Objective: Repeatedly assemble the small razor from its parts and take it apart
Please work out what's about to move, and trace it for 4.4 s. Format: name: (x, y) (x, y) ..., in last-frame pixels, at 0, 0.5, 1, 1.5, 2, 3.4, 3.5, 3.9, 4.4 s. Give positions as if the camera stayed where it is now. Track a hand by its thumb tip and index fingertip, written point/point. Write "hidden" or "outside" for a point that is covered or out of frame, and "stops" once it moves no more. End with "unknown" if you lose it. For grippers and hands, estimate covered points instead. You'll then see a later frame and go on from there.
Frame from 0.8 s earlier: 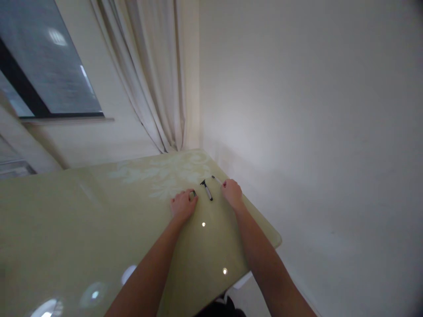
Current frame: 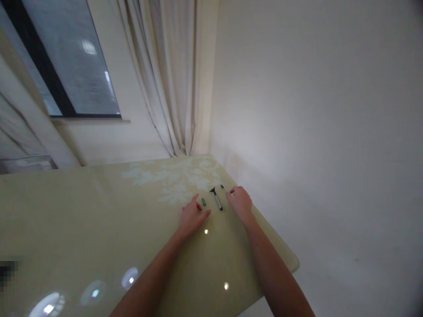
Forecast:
silver and black razor handle: (218, 200) (218, 200) (218, 200) (218, 200) (217, 199) (165, 199) (155, 204) (151, 215) (151, 215)
green razor cartridge: (204, 202) (204, 202) (204, 202) (204, 202) (202, 200) (134, 214) (134, 217) (134, 215) (131, 219)
green razor cartridge: (213, 189) (213, 189) (213, 189) (213, 189) (212, 189) (161, 192) (153, 197) (147, 202) (147, 202)
left hand: (208, 210)/(199, 195) (200, 239)/(194, 248) (190, 224)/(190, 241) (205, 211)/(200, 198) (201, 203)/(200, 198) (133, 217)/(135, 211) (132, 218)/(134, 213) (132, 215)/(132, 209) (160, 217)/(151, 228)
right hand: (228, 192)/(230, 195) (189, 225)/(196, 233) (186, 231)/(193, 236) (215, 190)/(218, 196) (217, 191)/(219, 194) (166, 200)/(171, 200) (156, 205)/(161, 204) (163, 202)/(169, 203) (233, 195)/(233, 192)

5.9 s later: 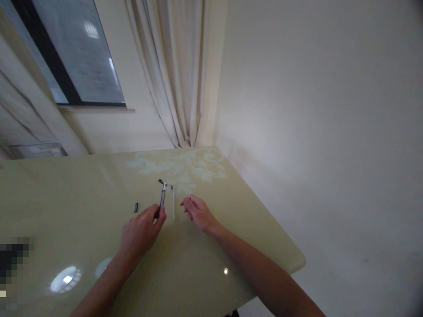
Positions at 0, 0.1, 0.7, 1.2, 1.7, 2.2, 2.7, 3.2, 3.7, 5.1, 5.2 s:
silver and black razor handle: (162, 200) (175, 202) (185, 199) (181, 213) (180, 214) (181, 211) (219, 185) (225, 181) (214, 188) (196, 202) (197, 202)
green razor cartridge: (136, 207) (136, 207) (136, 207) (136, 207) (136, 207) (136, 207) (136, 207) (136, 207) (136, 207) (184, 209) (184, 206)
green razor cartridge: (162, 181) (176, 184) (179, 195) (174, 213) (174, 214) (173, 212) (204, 192) (207, 189) hidden (208, 189) (208, 189)
left hand: (162, 210)/(158, 217) (173, 214)/(168, 222) (171, 210)/(175, 202) (177, 221)/(179, 204) (178, 221)/(179, 206) (175, 219)/(177, 205) (207, 197)/(204, 189) (209, 195)/(205, 184) unknown
right hand: (183, 197)/(181, 205) (184, 197)/(176, 205) (187, 203)/(183, 207) (182, 213)/(186, 224) (181, 214)/(187, 224) (183, 211)/(189, 223) (217, 174)/(216, 186) (223, 171)/(221, 184) (210, 178)/(210, 191) (182, 212)/(183, 212) (183, 213)/(185, 210)

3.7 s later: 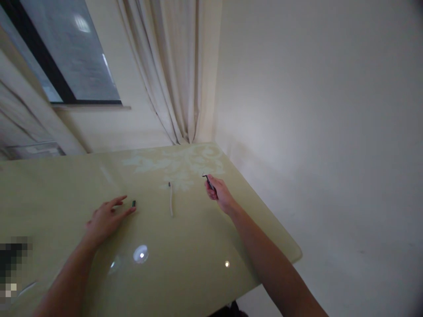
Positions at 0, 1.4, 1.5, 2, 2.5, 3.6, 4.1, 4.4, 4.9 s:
silver and black razor handle: (211, 185) (194, 199) (195, 200) (192, 214) (193, 214) (189, 208) stops
green razor cartridge: (133, 204) (180, 207) (181, 204) (179, 216) (179, 215) (173, 208) stops
right hand: (207, 175)/(207, 188) (179, 210)/(181, 210) (180, 210)/(182, 208) (186, 216)/(180, 210) (185, 216)/(180, 209) (181, 210)/(177, 211) (182, 211)/(177, 211) (182, 211)/(176, 211) (180, 214)/(176, 216)

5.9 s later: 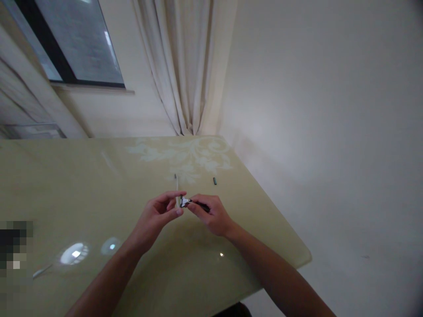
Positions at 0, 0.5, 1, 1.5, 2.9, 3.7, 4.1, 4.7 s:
silver and black razor handle: (196, 203) (195, 202) (205, 181) (227, 176) (228, 182) stops
green razor cartridge: (181, 202) (182, 201) (197, 178) (221, 170) stops
green razor cartridge: (215, 180) (215, 180) (215, 180) (215, 180) (215, 180) (188, 192) (186, 198) (192, 204)
thin white toothbrush: (177, 186) (177, 186) (177, 186) (177, 186) (258, 164) (227, 172) (201, 188) (201, 187)
left hand: (183, 208)/(184, 192) (187, 207)/(185, 193) (177, 195)/(175, 192) (180, 203)/(173, 213) (207, 184)/(205, 189) (189, 194)/(185, 187) (189, 201)/(183, 192) (194, 205)/(187, 205)
right hand: (188, 205)/(185, 209) (188, 203)/(186, 207) (205, 184)/(205, 183) (226, 176)/(224, 177) (234, 163)/(227, 176) (210, 173)/(210, 187) (189, 195)/(191, 204) (194, 198)/(197, 202)

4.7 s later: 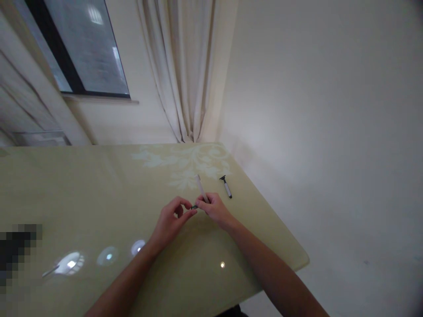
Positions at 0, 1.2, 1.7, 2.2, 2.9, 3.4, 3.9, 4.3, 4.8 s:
green razor cartridge: (194, 208) (197, 214) (197, 215) (182, 199) stops
thin white toothbrush: (203, 190) (196, 198) (196, 199) (200, 189) (195, 199) (194, 200) (193, 203) (195, 198) (192, 207)
left hand: (195, 209)/(188, 209) (197, 218)/(198, 206) (197, 219)/(199, 207) (187, 204)/(179, 193) stops
right hand: (195, 202)/(198, 207) (194, 213)/(195, 215) (193, 214)/(194, 217) (202, 191)/(194, 201) (195, 200)/(203, 213) (194, 201)/(201, 214) (193, 201)/(201, 215) (194, 200)/(202, 213) (192, 204)/(200, 216)

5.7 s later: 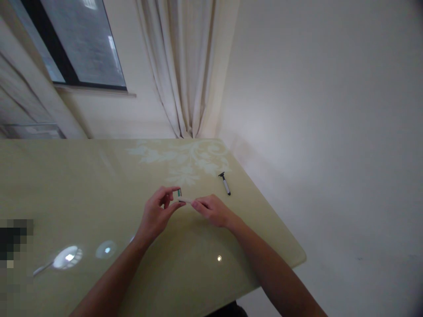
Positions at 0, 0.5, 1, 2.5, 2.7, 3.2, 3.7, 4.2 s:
thin white toothbrush: (192, 203) (194, 198) (194, 196) (195, 196) (193, 198) (194, 199) (196, 196) (193, 202)

